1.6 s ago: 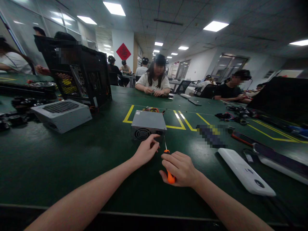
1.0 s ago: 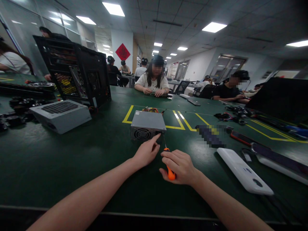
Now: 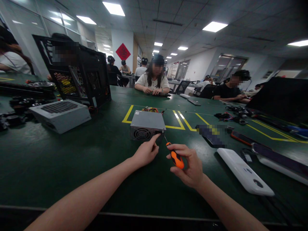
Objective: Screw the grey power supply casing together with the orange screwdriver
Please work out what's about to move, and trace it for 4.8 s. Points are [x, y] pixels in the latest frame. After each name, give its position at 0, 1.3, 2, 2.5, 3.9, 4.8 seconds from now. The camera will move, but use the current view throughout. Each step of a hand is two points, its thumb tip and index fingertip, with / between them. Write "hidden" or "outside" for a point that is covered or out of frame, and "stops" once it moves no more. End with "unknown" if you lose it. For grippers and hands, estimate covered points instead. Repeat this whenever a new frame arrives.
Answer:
orange and black screwdriver: [172, 152] [173, 146] [175, 149] [169, 153] [174, 148] [173, 149]
right hand: [173, 168]/[176, 153] [175, 155]/[175, 151] [177, 157]/[178, 152] [169, 163]/[170, 154] [177, 156]/[177, 152] [176, 160]/[174, 151]

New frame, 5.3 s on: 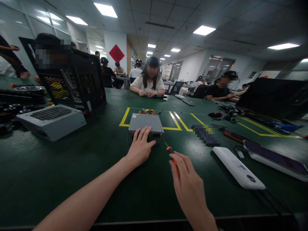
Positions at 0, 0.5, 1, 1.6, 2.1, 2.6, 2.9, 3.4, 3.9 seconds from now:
right hand: [174, 163]/[171, 156] [176, 160]/[175, 153] [173, 164]/[170, 154] [177, 159]/[178, 153] [172, 163]/[173, 153] [176, 164]/[173, 155] [170, 165]/[169, 155] [176, 162]/[175, 154] [174, 161]/[176, 155]

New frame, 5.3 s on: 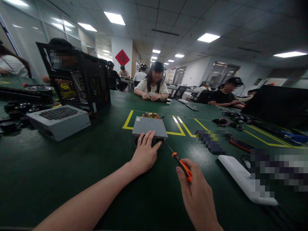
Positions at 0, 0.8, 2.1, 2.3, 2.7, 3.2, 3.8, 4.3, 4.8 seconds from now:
orange and black screwdriver: [178, 159] [178, 159] [177, 159] [178, 158] [177, 158] [177, 158] [172, 175] [181, 173] [184, 167]
left hand: [156, 152]/[162, 141] [155, 151]/[162, 142] [155, 151]/[162, 142] [155, 152]/[162, 142] [155, 152]/[162, 142] [155, 151]/[162, 142] [156, 151]/[162, 143] [166, 166]/[170, 165] [162, 153]/[163, 146]
right hand: [178, 169]/[181, 161] [181, 168]/[182, 163] [177, 167]/[182, 158] [181, 166]/[182, 161] [182, 166]/[183, 160] [179, 167]/[182, 159] [187, 167]/[185, 165] [202, 171]/[203, 165] [187, 173]/[187, 170]

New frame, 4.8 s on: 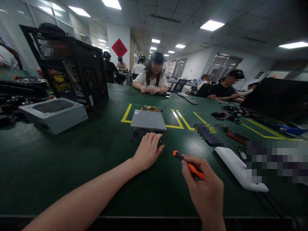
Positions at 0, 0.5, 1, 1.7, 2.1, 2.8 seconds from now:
orange and black screwdriver: [181, 158] [170, 151] [167, 150] [162, 152] [162, 153] [178, 147]
left hand: [160, 145]/[161, 138] [158, 149]/[160, 135] [158, 150]/[160, 137] [158, 150]/[160, 138] [156, 146]/[159, 141] [156, 132]/[159, 135]
right hand: [184, 163]/[184, 160] [173, 159]/[170, 155] [170, 158]/[167, 153] [161, 160]/[160, 152] [161, 159]/[161, 151] [181, 154]/[175, 146]

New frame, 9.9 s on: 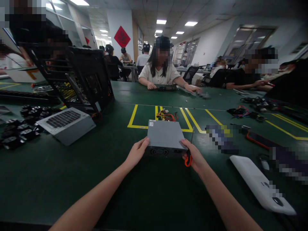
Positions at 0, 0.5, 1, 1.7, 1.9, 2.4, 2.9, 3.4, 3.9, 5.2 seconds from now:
orange and black screwdriver: [189, 152] [183, 152] [187, 151] [187, 152] [187, 152] [188, 149] [188, 145] [199, 144] [197, 144] [164, 179]
grey power supply with coloured cables: [166, 137] [161, 134] [162, 135] [163, 135] [163, 135] [162, 134] stops
right hand: [182, 141]/[180, 141] [179, 136]/[176, 139] [181, 141]/[181, 142] [180, 142]/[181, 144] [180, 142]/[181, 144] [184, 139]/[182, 143] [179, 140]/[177, 136] [191, 141]/[194, 136] [192, 140]/[190, 137] [157, 171]/[155, 186]

